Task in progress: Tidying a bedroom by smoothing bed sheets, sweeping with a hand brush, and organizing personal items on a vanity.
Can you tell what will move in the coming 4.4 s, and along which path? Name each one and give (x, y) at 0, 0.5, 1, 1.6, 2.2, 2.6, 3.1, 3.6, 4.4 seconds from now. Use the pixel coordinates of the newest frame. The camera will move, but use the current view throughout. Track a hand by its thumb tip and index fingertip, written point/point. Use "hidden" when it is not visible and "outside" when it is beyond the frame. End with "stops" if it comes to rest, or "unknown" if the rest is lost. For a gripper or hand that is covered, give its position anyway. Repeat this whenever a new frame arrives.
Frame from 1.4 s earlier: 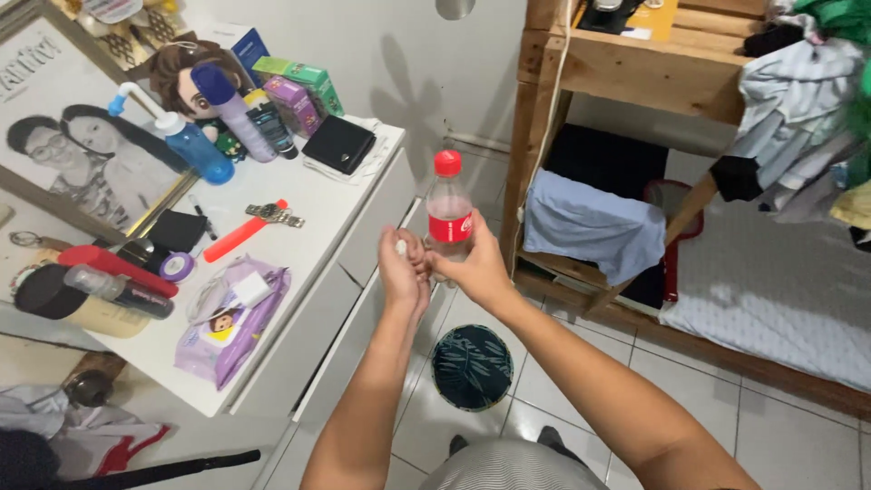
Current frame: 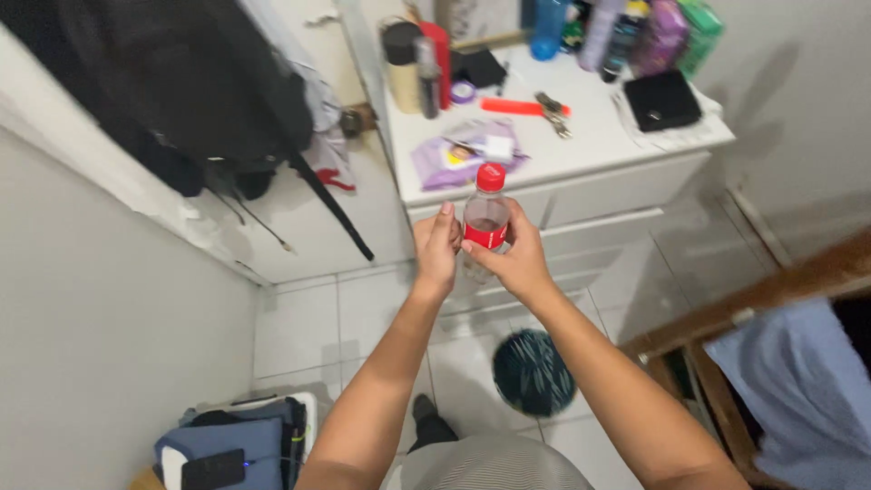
clear Coca-Cola bottle with red cap: (486, 225) (368, 154) (339, 132) (348, 140) (346, 135) (347, 135) (339, 151) (346, 189) (338, 226)
white and brown wooden door: (279, 191) (279, 191) (279, 191) (310, 80) (321, 76) (324, 83) (303, 119) (269, 151) (195, 216)
left hand: (447, 203)/(448, 242) (331, 151)/(334, 171) (328, 133)/(333, 148) (348, 122)/(352, 147) (351, 116)/(357, 136) (345, 126)/(356, 148) (343, 177)/(347, 194) (325, 224)/(323, 234) (298, 284)/(311, 299)
right hand: (461, 248)/(484, 203) (349, 178)/(371, 136) (325, 156)/(343, 122) (343, 161)/(354, 128) (343, 155)/(352, 121) (341, 154)/(355, 121) (331, 168)/(340, 141) (348, 208)/(347, 171) (344, 244)/(337, 211)

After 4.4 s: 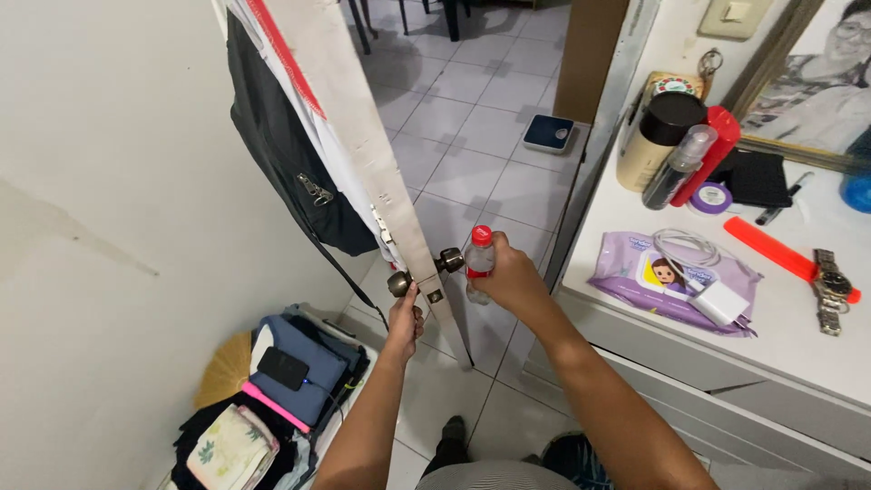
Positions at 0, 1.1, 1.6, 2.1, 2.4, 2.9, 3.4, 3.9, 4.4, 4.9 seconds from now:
clear Coca-Cola bottle with red cap: (479, 263) (464, 231) (437, 202) (470, 155) (489, 128) (504, 102) (509, 59) outside outside outside
white and brown wooden door: (374, 170) (316, 162) (270, 162) (271, 220) (271, 220) (271, 220) (271, 220) hidden hidden hidden
small dark and white scraps: hidden hidden hidden (420, 156) (446, 131) (463, 106) (484, 67) (490, 8) outside outside
left hand: (416, 281)/(420, 296) (424, 268)/(434, 247) (405, 256)/(412, 235) (433, 157)/(425, 149) (458, 135)/(451, 120) (471, 109)/(469, 101) (487, 71)/(489, 65) (494, 9)/(494, 8) outside outside
right hand: (474, 285)/(486, 247) (458, 252)/(472, 219) (429, 222)/(445, 193) (461, 165)/(483, 144) (479, 137)/(499, 120) (494, 108)/(513, 94) (501, 65)/(519, 54) outside outside outside

